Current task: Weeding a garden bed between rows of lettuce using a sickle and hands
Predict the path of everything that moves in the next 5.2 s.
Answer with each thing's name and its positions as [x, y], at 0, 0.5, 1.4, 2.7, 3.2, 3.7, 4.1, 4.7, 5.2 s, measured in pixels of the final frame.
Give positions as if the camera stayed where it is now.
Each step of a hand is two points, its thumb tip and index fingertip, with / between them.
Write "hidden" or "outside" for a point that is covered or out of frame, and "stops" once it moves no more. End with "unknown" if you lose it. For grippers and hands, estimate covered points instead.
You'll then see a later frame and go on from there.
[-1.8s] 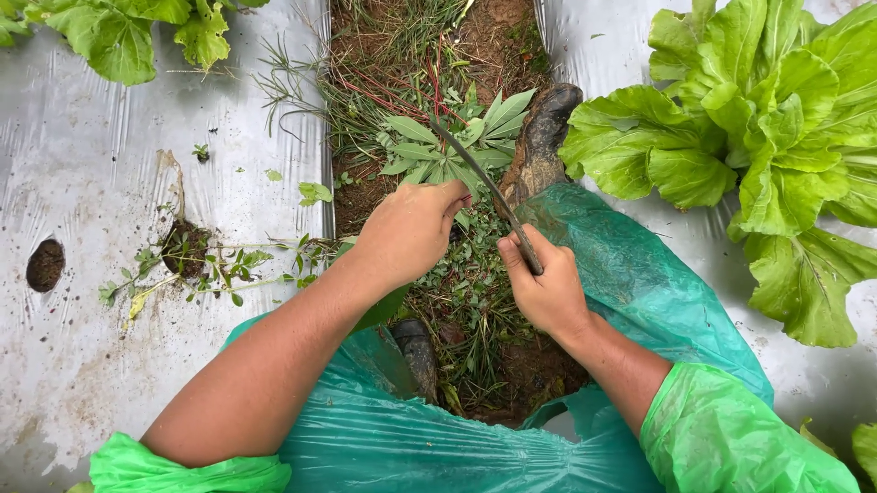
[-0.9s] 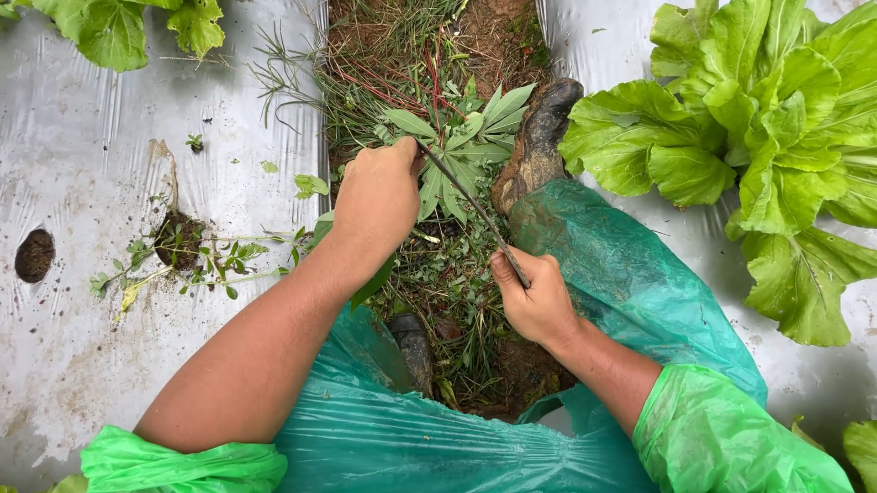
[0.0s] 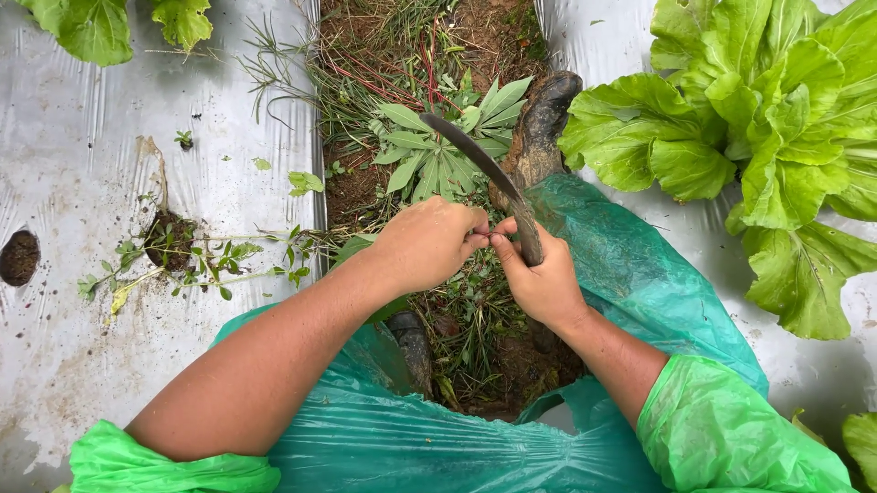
curved metal sickle: [497, 175] [505, 169] [474, 209] [472, 218] [476, 216] [475, 221] [486, 196] [467, 214] [471, 215]
green leaf with red stalk: [388, 304] [373, 296] [352, 278] [356, 280] [369, 277] [373, 273] [390, 287] [369, 284] [368, 288]
left hand: [479, 232]/[475, 245] [463, 233]/[447, 252] [407, 173]/[411, 181] [410, 184]/[419, 193] [413, 174]/[413, 178] [403, 164]/[411, 173] [456, 186]/[464, 201] [418, 174]/[426, 187] [417, 177]/[429, 184]
right hand: [500, 237]/[495, 237] [499, 236]/[496, 238] [492, 246]/[506, 285] [491, 242]/[505, 281] [494, 242]/[513, 282] [492, 247]/[509, 287] [503, 224]/[505, 265] [487, 244]/[504, 282] [495, 243]/[504, 281]

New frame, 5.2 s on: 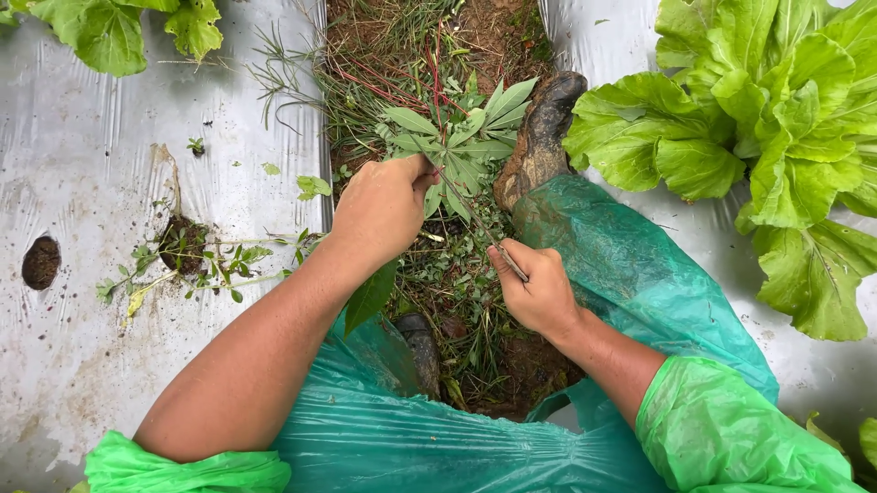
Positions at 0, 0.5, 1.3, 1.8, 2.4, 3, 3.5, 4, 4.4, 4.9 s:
curved metal sickle: [474, 216] [473, 220] [479, 213] [485, 187] [482, 207] [476, 212] [478, 215] [496, 177] [488, 187] [479, 216]
green leaf with red stalk: [373, 290] [375, 279] [387, 292] [396, 294] [383, 281] [379, 283] [381, 285] [388, 311] [382, 303] [371, 277]
left hand: [419, 181]/[431, 187] [407, 173]/[415, 180] [431, 184]/[443, 191] [444, 185]/[453, 189] [428, 173]/[432, 176] [421, 181]/[427, 184] [421, 179]/[432, 189] [470, 224]/[478, 235] [460, 220]/[465, 227] [420, 172]/[422, 176]
right hand: [498, 244]/[508, 282] [496, 248]/[506, 286] [500, 244]/[507, 280] [507, 228]/[517, 273] [501, 236]/[514, 279] [497, 246]/[512, 281] [495, 241]/[508, 281] [497, 239]/[495, 225] [502, 234]/[496, 246] [499, 250]/[503, 274]

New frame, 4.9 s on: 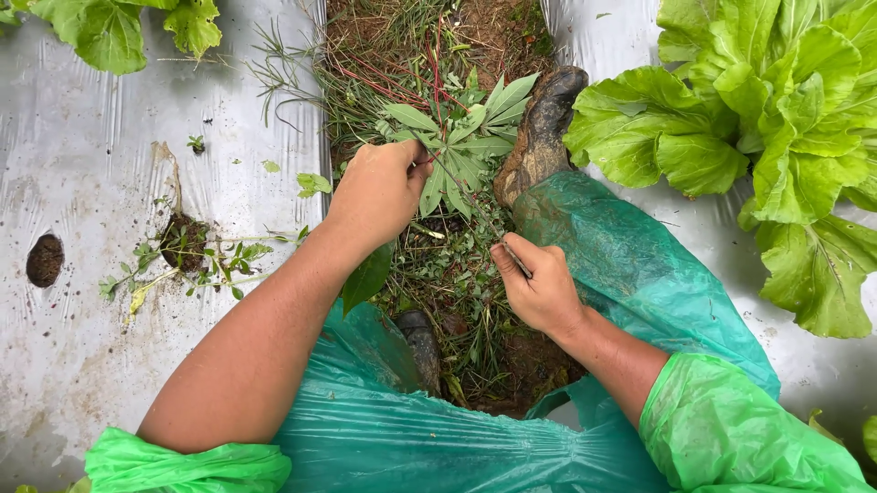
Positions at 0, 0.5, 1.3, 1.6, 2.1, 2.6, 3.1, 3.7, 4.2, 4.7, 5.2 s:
curved metal sickle: [480, 212] [489, 189] [504, 169] [491, 187] [480, 209] [494, 173] [511, 167] [495, 173] [477, 213] [481, 194] [487, 178]
green leaf with red stalk: [370, 274] [379, 298] [386, 301] [372, 273] [376, 269] [389, 302] [382, 323] [386, 304] [370, 275] [386, 287] [397, 303]
left hand: [419, 168]/[422, 173] [466, 208]/[468, 227] [457, 220]/[461, 238] [422, 166]/[428, 173] [411, 166]/[425, 172] [463, 214]/[469, 223] [478, 245]/[474, 266] [465, 226]/[465, 246] [403, 161]/[410, 169] [449, 181]/[462, 203] [474, 230]/[475, 241]
right hand: [499, 247]/[504, 271] [504, 226]/[499, 254] [513, 227]/[507, 237] [508, 233]/[513, 264] [498, 240]/[514, 276] [501, 228]/[497, 229] [512, 221]/[504, 231] [508, 226]/[507, 228] [497, 246]/[506, 278] [498, 228]/[493, 258] [498, 231]/[488, 223]

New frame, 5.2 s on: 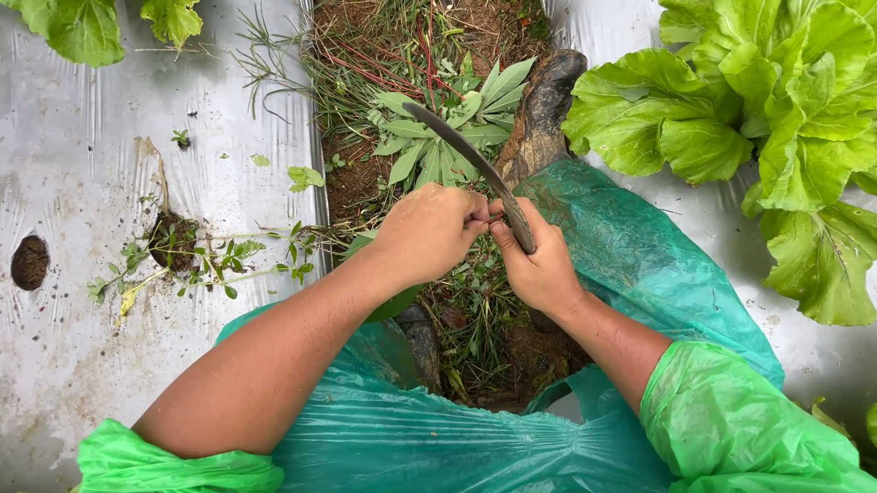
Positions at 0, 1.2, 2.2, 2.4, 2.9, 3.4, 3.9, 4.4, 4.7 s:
curved metal sickle: [485, 168] [498, 164] [483, 192] [484, 172] [486, 172] [481, 206] [471, 189] [488, 171] [489, 163]
green leaf with red stalk: [395, 300] [385, 284] [390, 294] [382, 302] [379, 301] [371, 283] [377, 272] [393, 300] [389, 302]
left hand: [473, 223]/[474, 234] [438, 177]/[447, 183] [455, 189]/[468, 199] [460, 208]/[469, 222] [463, 226]/[467, 236] [426, 178]/[432, 187] [419, 157]/[428, 175] [467, 199]/[471, 212] [470, 218]/[470, 232]
right hand: [498, 223]/[487, 216] [515, 218]/[513, 248] [493, 217]/[493, 243] [493, 220]/[487, 204] [497, 215]/[495, 233] [493, 225]/[509, 260] [487, 225]/[506, 263] [496, 209]/[494, 235] [495, 222]/[484, 208]

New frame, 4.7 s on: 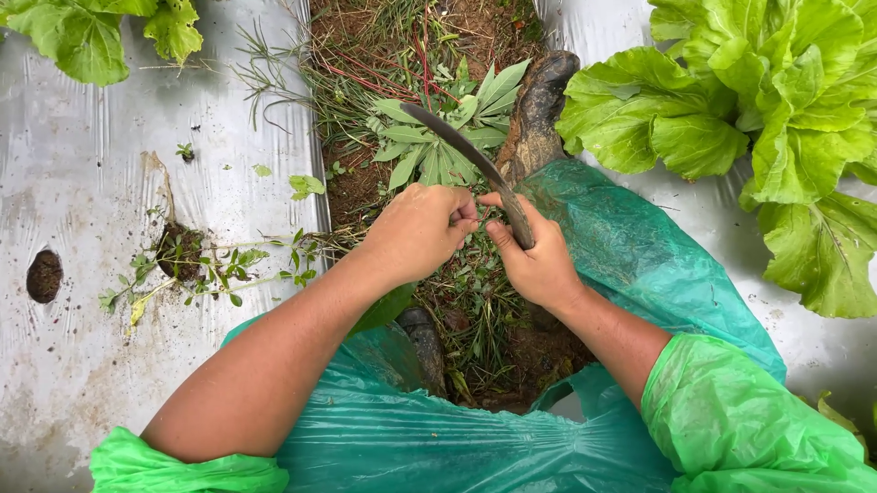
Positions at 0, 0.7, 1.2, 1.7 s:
curved metal sickle: [484, 166] [486, 165] [474, 187] [472, 187]
green leaf with red stalk: [388, 305] [392, 301] [385, 279] [393, 278]
left hand: [465, 221]/[466, 235] [468, 227]/[466, 234] [422, 170]/[424, 178] [431, 170]/[434, 183]
right hand: [491, 224]/[480, 211] [494, 220]/[491, 228] [497, 229]/[499, 257] [486, 229]/[511, 258]

